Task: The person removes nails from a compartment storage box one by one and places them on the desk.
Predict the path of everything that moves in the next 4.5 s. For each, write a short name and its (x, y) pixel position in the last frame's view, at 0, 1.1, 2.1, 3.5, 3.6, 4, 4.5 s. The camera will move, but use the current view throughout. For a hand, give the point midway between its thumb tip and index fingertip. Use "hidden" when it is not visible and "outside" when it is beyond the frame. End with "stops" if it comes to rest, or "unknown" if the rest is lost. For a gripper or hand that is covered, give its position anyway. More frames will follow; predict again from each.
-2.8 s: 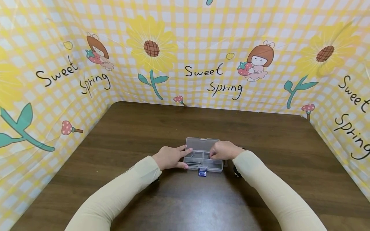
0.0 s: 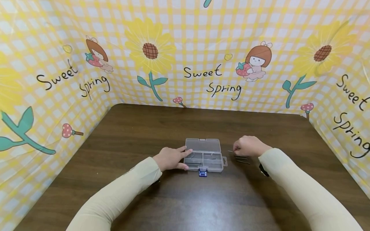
metal nail: (232, 151) (241, 161) (242, 165) hidden hidden (244, 165) (244, 165)
right hand: (229, 152) (238, 160) (238, 164) (225, 158) (222, 157) (215, 153) (207, 156)

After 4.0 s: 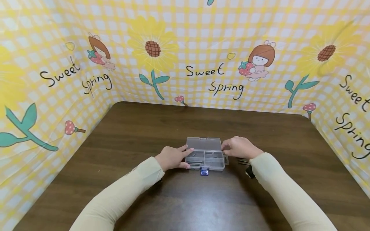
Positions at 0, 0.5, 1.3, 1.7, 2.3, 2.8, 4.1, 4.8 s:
metal nail: hidden hidden hidden hidden hidden (212, 152) (243, 157) (246, 160)
right hand: (216, 151) (208, 155) (206, 157) (207, 157) (208, 156) (209, 154) (242, 161) (245, 164)

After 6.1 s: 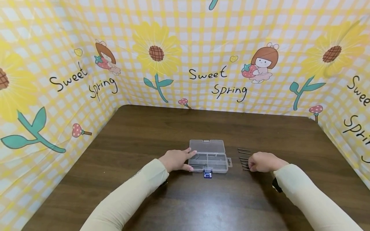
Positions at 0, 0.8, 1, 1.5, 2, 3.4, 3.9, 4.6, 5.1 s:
right hand: (245, 169) (244, 168) (243, 167) (229, 156) (215, 156) (211, 157) (209, 157) (210, 158) (219, 155)

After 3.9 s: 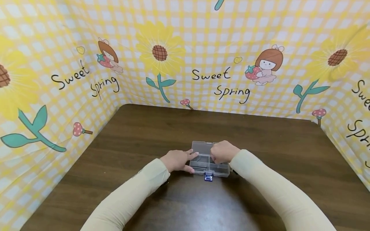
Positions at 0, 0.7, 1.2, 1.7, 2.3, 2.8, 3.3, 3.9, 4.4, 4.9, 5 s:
metal nail: hidden hidden (221, 157) (238, 158) (246, 156) (246, 158) (246, 158) (246, 158) hidden hidden hidden
right hand: (211, 159) (212, 160) (221, 156) (239, 157) (248, 155) (246, 156) (244, 155) (244, 155) (236, 155) (221, 156) (216, 157)

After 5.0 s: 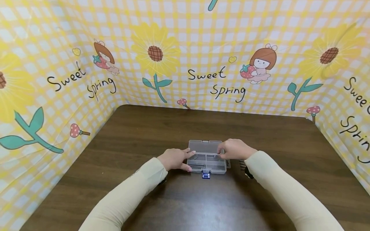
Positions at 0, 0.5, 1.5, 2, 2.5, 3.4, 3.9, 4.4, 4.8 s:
metal nail: hidden hidden hidden hidden hidden (215, 155) (231, 154) (241, 154) (250, 156)
right hand: (213, 155) (196, 157) (194, 167) (193, 166) (193, 165) (215, 157) (228, 155) (238, 155) (247, 158)

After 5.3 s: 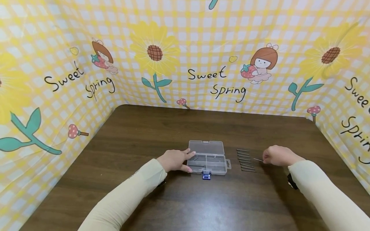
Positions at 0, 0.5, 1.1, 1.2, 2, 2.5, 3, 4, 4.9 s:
right hand: (257, 162) (259, 164) (258, 160) (257, 160) (256, 158) (249, 154) (233, 151) (197, 164) (197, 166)

